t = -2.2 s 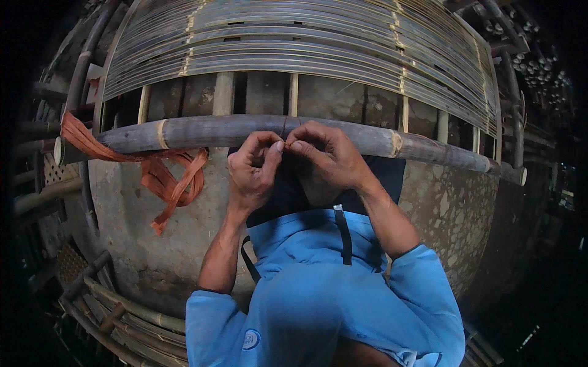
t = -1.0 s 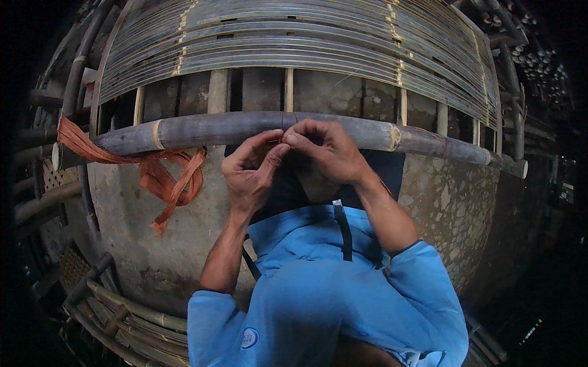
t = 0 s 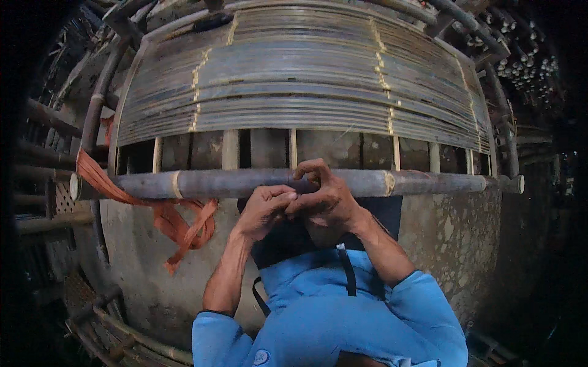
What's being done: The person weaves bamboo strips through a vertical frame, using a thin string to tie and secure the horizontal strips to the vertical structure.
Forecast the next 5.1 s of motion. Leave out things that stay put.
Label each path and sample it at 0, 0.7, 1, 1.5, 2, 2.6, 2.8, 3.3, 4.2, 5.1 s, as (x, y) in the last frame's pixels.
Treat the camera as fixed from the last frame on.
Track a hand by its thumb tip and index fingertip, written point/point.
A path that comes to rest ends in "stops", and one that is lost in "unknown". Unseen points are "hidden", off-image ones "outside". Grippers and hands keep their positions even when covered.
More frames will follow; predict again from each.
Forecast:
thin orange string: (294, 195) (289, 181) (293, 183) (292, 179) (288, 191) (284, 166) (273, 152) (251, 184) (281, 203) (269, 243)
left hand: (291, 193)/(296, 198) (286, 186)/(284, 184) (287, 191)/(288, 182) (287, 187)/(287, 180) (274, 182)/(277, 181) (262, 150)/(272, 178) (234, 140)/(250, 172) (158, 245)/(190, 253) (273, 205)/(269, 215) (212, 311)/(209, 313)
right hand: (302, 210)/(293, 205) (296, 182)/(296, 179) (300, 181)/(295, 189) (297, 182)/(292, 185) (300, 186)/(301, 187) (300, 164)/(299, 167) (301, 157)/(301, 159) (287, 185)/(282, 173) (303, 181)/(312, 175) (289, 229)/(315, 220)

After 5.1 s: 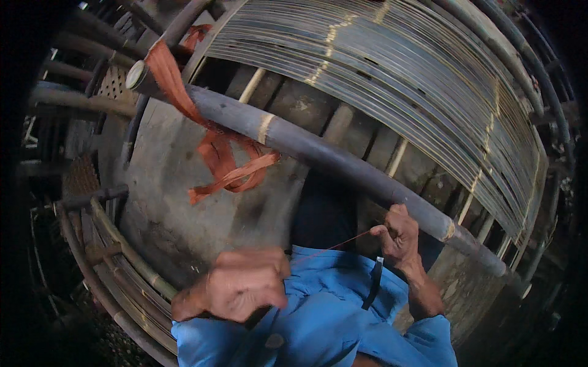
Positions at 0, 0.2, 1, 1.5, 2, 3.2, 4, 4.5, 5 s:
bundle of orange plastic twine: (219, 151) (219, 151) (212, 144) (216, 139) (208, 140) (205, 143) (195, 145) (204, 131) (207, 132)
thin orange string: (351, 239) (327, 225) (374, 194) stops
thin orange string: hidden hidden hidden hidden (206, 113) (207, 119) (187, 84) (478, 37) (454, 240)
left hand: (284, 296)/(273, 294) (195, 143)/(210, 158) (198, 131)/(201, 129) (203, 126)/(206, 122) (203, 129)/(203, 125) (204, 123)/(207, 126) (184, 128)/(178, 129) (187, 80)/(180, 81) (166, 68)/(161, 65)
right hand: (366, 231)/(391, 234) (360, 252)/(376, 245) (205, 123)/(210, 122) (215, 130)/(223, 132) (219, 121)/(221, 126) (220, 131)/(225, 134) (229, 73)/(219, 85) unknown

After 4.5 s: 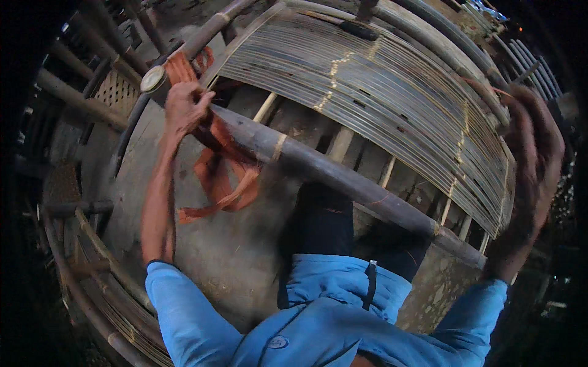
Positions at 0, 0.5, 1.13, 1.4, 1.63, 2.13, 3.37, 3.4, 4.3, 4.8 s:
thin orange string: (459, 83) (437, 249) (449, 222) (286, 251) (269, 335) (355, 340) (267, 120) (267, 120) (264, 166) (258, 169)
left hand: (212, 93)/(204, 93) (184, 79)/(179, 75) (384, 253)/(387, 238) (122, 185)/(126, 196) (48, 214)/(53, 215) (98, 134)/(103, 121) (261, 110)/(259, 106) (258, 109)/(253, 103) (257, 186)/(261, 184) (257, 175)/(261, 172)
right hand: (523, 115)/(515, 101) (535, 323)/(534, 328) (517, 225)/(521, 210) (496, 279)/(498, 280) (468, 305)/(470, 307) (443, 313)/(447, 312) (272, 119)/(272, 122) (273, 119)/(274, 123) (278, 160)/(279, 160) (272, 177)/(274, 174)

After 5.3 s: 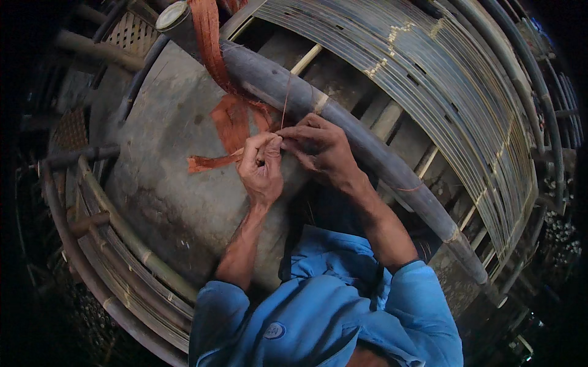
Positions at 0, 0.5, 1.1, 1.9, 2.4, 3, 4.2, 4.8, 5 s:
thin orange string: (281, 128) (293, 113) (287, 113) (293, 111) (284, 109) (295, 94) (293, 102) (303, 109) (316, 105)
left hand: (273, 138)/(271, 137) (289, 124)/(297, 124) (284, 124)/(285, 123) (291, 121)/(290, 114) (275, 114)/(275, 110) (288, 96)/(295, 94) (286, 103)/(286, 96) (293, 93)/(297, 90) (309, 104)/(306, 106)
right hand: (292, 146)/(290, 135) (296, 141)/(293, 129) (299, 124)/(299, 115) (299, 116)/(294, 119) (291, 124)/(292, 114) (299, 110)/(301, 96) (304, 99)/(297, 104) (316, 118)/(315, 113) (326, 110)/(325, 100)

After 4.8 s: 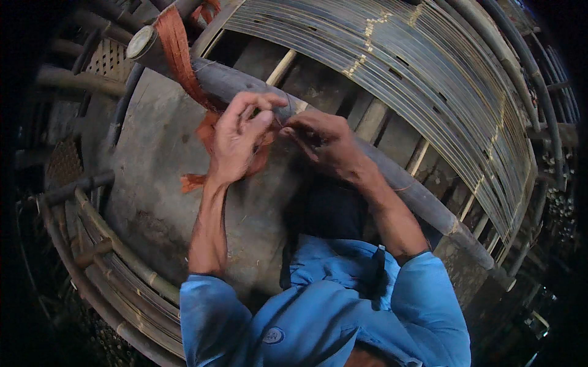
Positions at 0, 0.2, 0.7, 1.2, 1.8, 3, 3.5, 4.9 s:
thin orange string: (279, 123) (293, 116) (294, 113) (207, 162) (209, 49) (264, 124) (192, 145) hidden
left hand: (266, 108)/(271, 104) (285, 116)/(283, 119) (277, 124)/(274, 116) (171, 73)/(133, 120) unknown
right hand: (295, 129)/(292, 125) (304, 119)/(301, 110) (304, 110)/(305, 110) (285, 74)/(293, 80) (239, 65)/(262, 84) (286, 101)/(304, 108) (277, 114)/(301, 114) (445, 172)/(457, 165)

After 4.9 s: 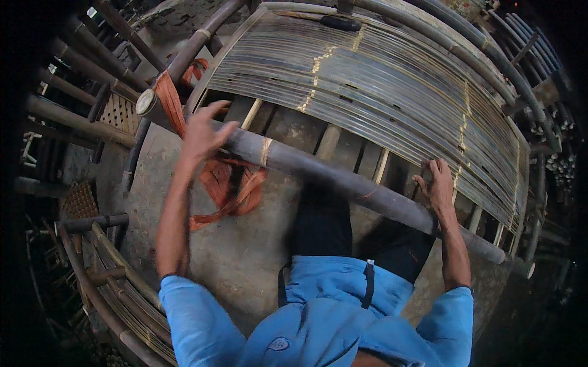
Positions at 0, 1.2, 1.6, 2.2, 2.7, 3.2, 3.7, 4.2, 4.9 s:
long thin bamboo strip: (387, 149) (405, 195) (399, 191) (374, 179) (400, 197) (407, 199) (401, 195) (399, 199) (407, 209)
left hand: (231, 124)/(223, 101) (354, 173)/(350, 165) (350, 169)/(340, 166) (362, 178)/(350, 171) (355, 175)/(347, 169) (360, 176)/(349, 169) (383, 188)/(370, 176) (389, 195)/(378, 183) (365, 188)/(356, 179)
right hand: (419, 176)/(428, 166) (443, 214)/(450, 214) (436, 211)/(443, 213) (438, 212)/(448, 217) (435, 216)/(440, 216) (437, 218)/(442, 218) (447, 226)/(453, 229) (450, 231)/(455, 233) (440, 231)/(443, 228)

